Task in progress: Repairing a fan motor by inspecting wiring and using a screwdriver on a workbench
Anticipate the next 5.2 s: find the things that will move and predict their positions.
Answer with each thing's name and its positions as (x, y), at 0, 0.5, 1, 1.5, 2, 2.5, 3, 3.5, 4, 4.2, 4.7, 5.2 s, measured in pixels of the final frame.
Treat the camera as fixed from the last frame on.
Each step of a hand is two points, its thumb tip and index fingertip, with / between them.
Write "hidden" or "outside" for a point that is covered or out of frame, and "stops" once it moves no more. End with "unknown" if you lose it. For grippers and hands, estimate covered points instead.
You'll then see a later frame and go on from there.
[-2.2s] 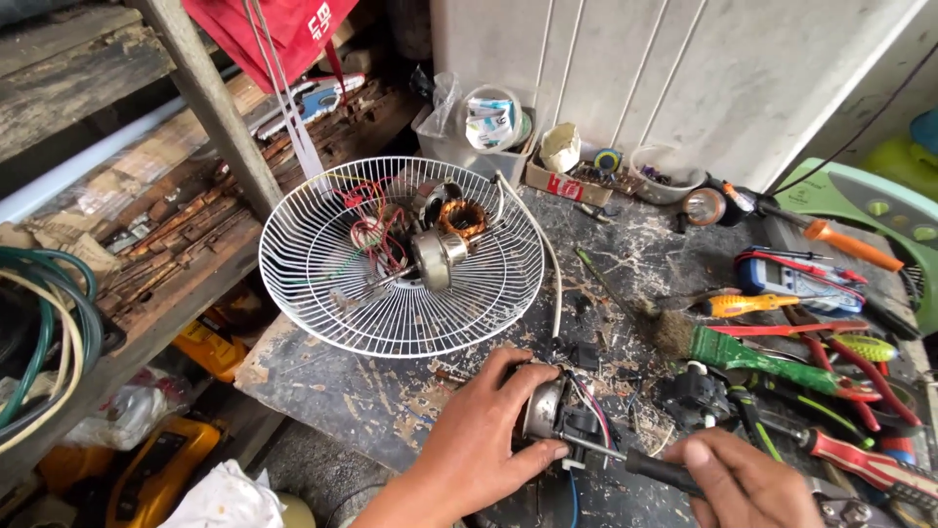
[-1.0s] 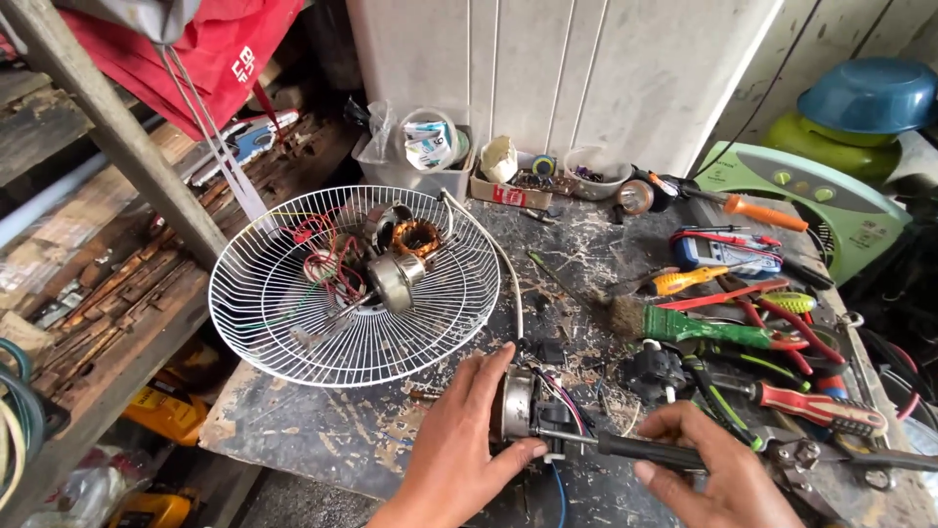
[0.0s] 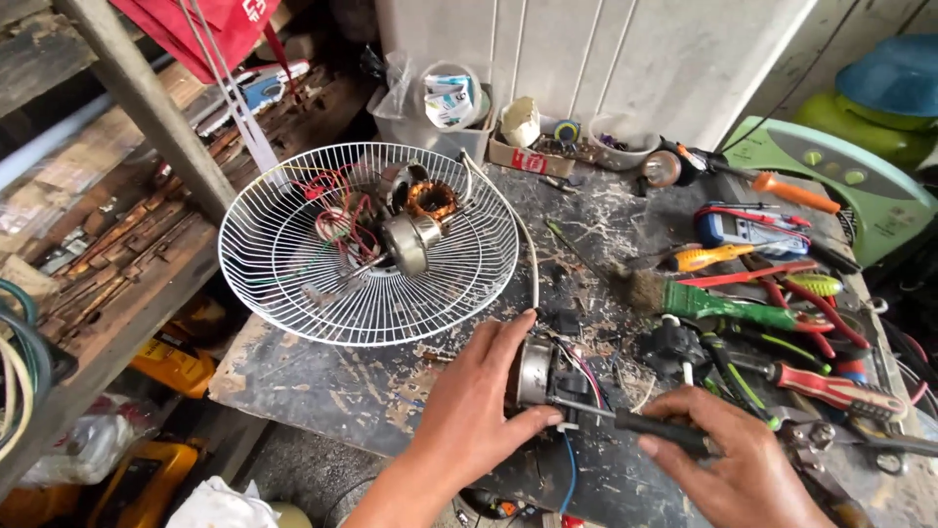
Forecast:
fan motor with wires: (545, 378) (558, 384) (568, 388) (567, 353) (534, 426) (548, 417) (616, 461) stops
black-handled screwdriver: (645, 425) (760, 404) (778, 440) (789, 421) (773, 427) (783, 428) (785, 434) (830, 444) (870, 459) (840, 472) (748, 471) (737, 473)
left hand: (558, 419)/(531, 314) (559, 411)/(537, 324) (552, 431)/(557, 322) (565, 394)/(526, 317) (539, 464)/(505, 367) (548, 475)/(518, 365) (637, 472)/(632, 403) (678, 421)/(692, 437) (733, 446)/(740, 453) (717, 423)/(729, 398) (633, 414)/(632, 402) (624, 416)/(621, 405)
right hand: (647, 443)/(648, 413) (746, 411)/(746, 395) (761, 449)/(759, 431) (775, 432)/(774, 410) (764, 443)/(766, 419) (779, 445)/(786, 418) (780, 449)/(779, 426) (835, 466)/(837, 437) (877, 482)/(886, 453) (845, 508)/(845, 460) (744, 486)/(753, 458) (735, 494)/(743, 463)

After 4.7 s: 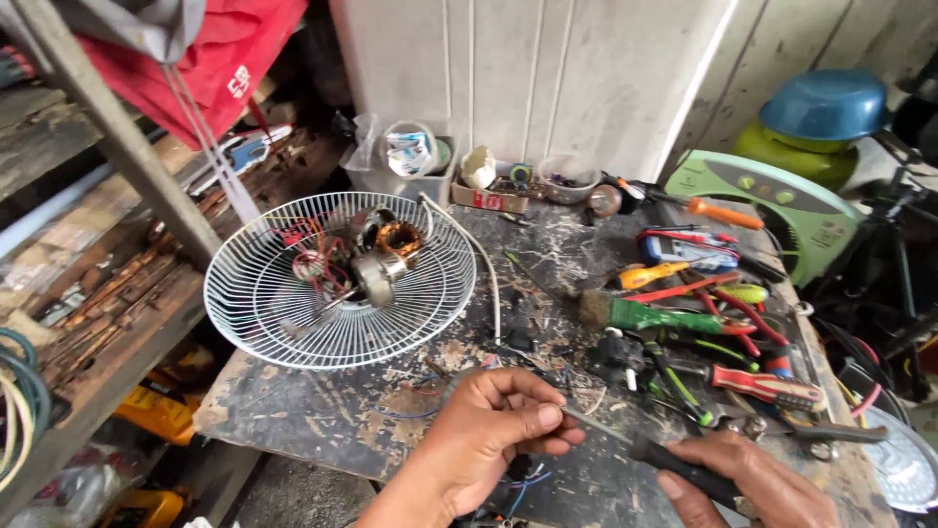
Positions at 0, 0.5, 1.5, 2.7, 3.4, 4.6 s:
fan motor with wires: (516, 458) (516, 458) (508, 426) stops
black-handled screwdriver: (663, 458) (644, 456) (601, 463) (587, 447) (587, 440) (584, 434)
left hand: (560, 413)/(559, 403) (549, 414)/(546, 405) (509, 391)/(515, 375) stops
right hand: (659, 471)/(666, 446) (643, 474)/(649, 447) (599, 479)/(603, 450) (587, 457)/(596, 447) (600, 441)/(592, 429) (581, 450)/(588, 427)

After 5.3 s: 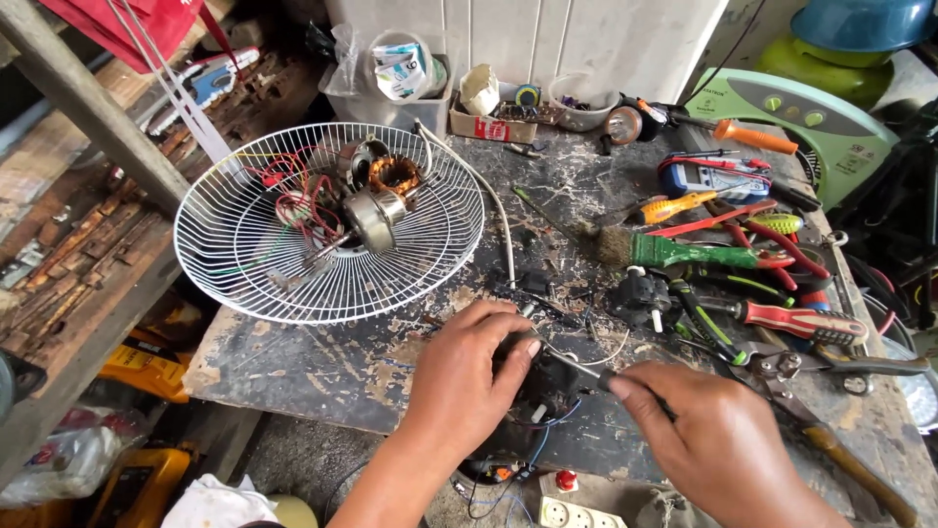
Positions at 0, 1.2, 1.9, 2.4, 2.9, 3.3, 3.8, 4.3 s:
fan motor with wires: (539, 375) (542, 377) (531, 383) (518, 391) (507, 385) (575, 314) (590, 306) (564, 331)
black-handled screwdriver: (613, 381) (613, 382) (601, 277) (571, 260) stops
left hand: (533, 340)/(528, 326) (531, 340)/(530, 325) (522, 371)/(514, 324) (495, 393)/(511, 338) (468, 353)/(477, 326) (472, 343)/(488, 292) (536, 340)/(522, 283) (518, 317)/(504, 283)
right hand: (617, 392)/(622, 378) (611, 398)/(615, 369) (590, 288)/(587, 268) (581, 375)/(579, 326) (508, 435)/(527, 343) (657, 312)/(643, 271) (678, 284)/(629, 311) (644, 316)/(586, 343)

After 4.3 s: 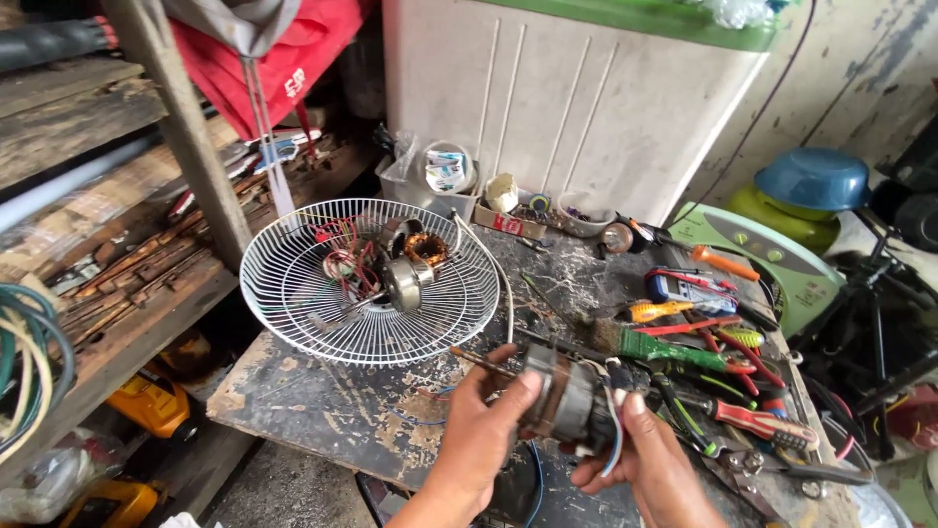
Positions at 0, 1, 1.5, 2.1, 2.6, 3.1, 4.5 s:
fan motor with wires: (566, 399) (502, 449) (512, 436) (516, 425) (519, 428) (544, 394) (550, 401)
red and white handled screwdriver: (752, 421) (752, 421) (752, 421) (749, 415) (853, 423) (669, 457) (651, 480)
left hand: (535, 377)/(519, 351) (492, 396)/(430, 370) (508, 379)/(432, 353) (494, 379)/(455, 352) (520, 460)/(495, 372) (554, 423)/(503, 356) (513, 405)/(523, 403)
right hand: (633, 395)/(582, 416) (661, 380)/(660, 372) (729, 365)/(726, 356) (756, 436)/(747, 404) (855, 450)/(836, 416) (668, 472)/(656, 441) (668, 481)/(655, 478)

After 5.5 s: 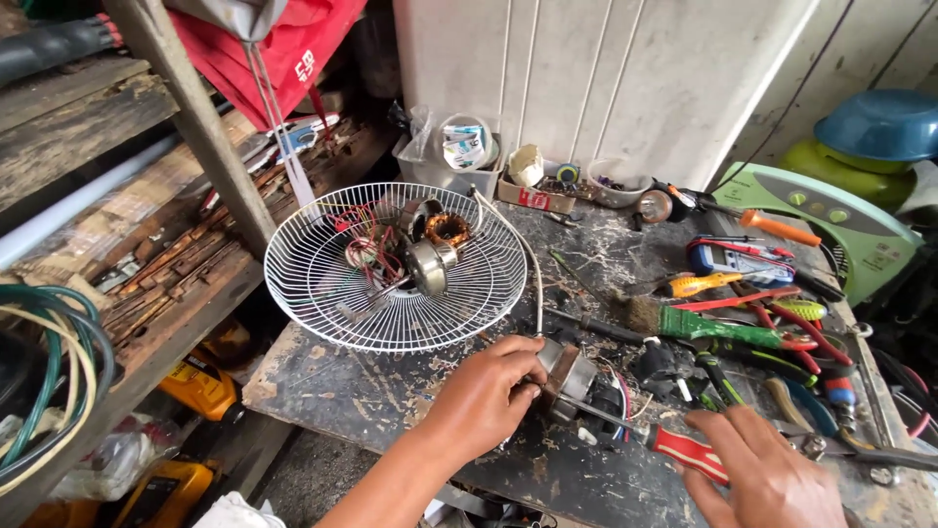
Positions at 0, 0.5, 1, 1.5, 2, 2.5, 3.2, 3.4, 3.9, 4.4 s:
right hand: (694, 463)/(691, 421) (668, 459)/(674, 426) (640, 452)/(653, 435) (629, 438)/(636, 429) (619, 434)/(639, 444) (619, 432)/(631, 433) (614, 435)/(632, 426) (625, 433)/(634, 433) (618, 447)/(621, 423) (621, 438)/(625, 428)

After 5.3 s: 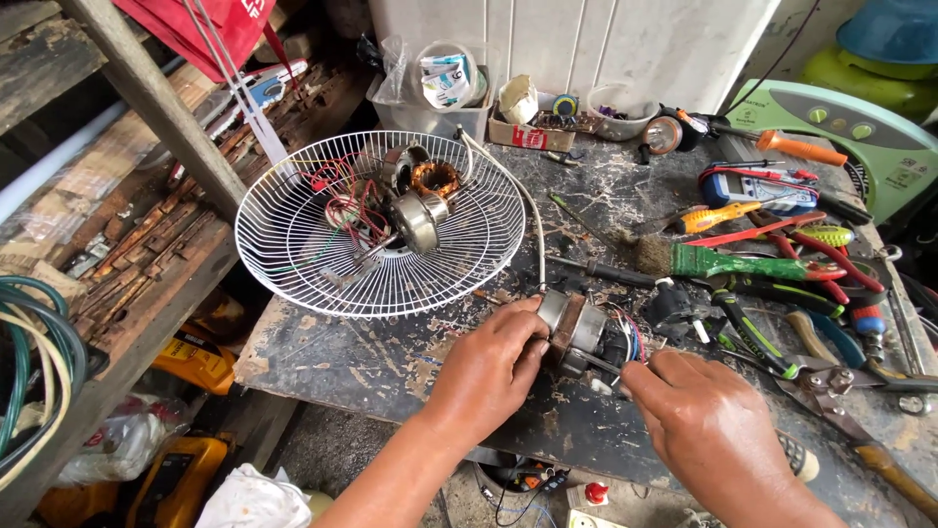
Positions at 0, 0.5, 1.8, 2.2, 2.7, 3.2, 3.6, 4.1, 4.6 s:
red and white handled screwdriver: (701, 411) (699, 412) (707, 409) (710, 407) (724, 408) (716, 404) (677, 395) (713, 403) (738, 423)
left hand: (541, 347)/(541, 338) (542, 349)/(544, 337) (540, 350)/(544, 334) (539, 349)/(542, 337) (529, 346)/(531, 333) (548, 360)/(553, 352) (541, 348)/(550, 341) (581, 380)/(586, 382) (629, 368)/(632, 365)
right hand: (635, 388)/(638, 384) (632, 389)/(635, 394) (628, 387)/(630, 379) (630, 384)/(632, 384) (653, 391)/(634, 377) (647, 371)/(651, 379) (581, 350)/(588, 363) (638, 377)/(640, 375) (654, 377)/(654, 365)

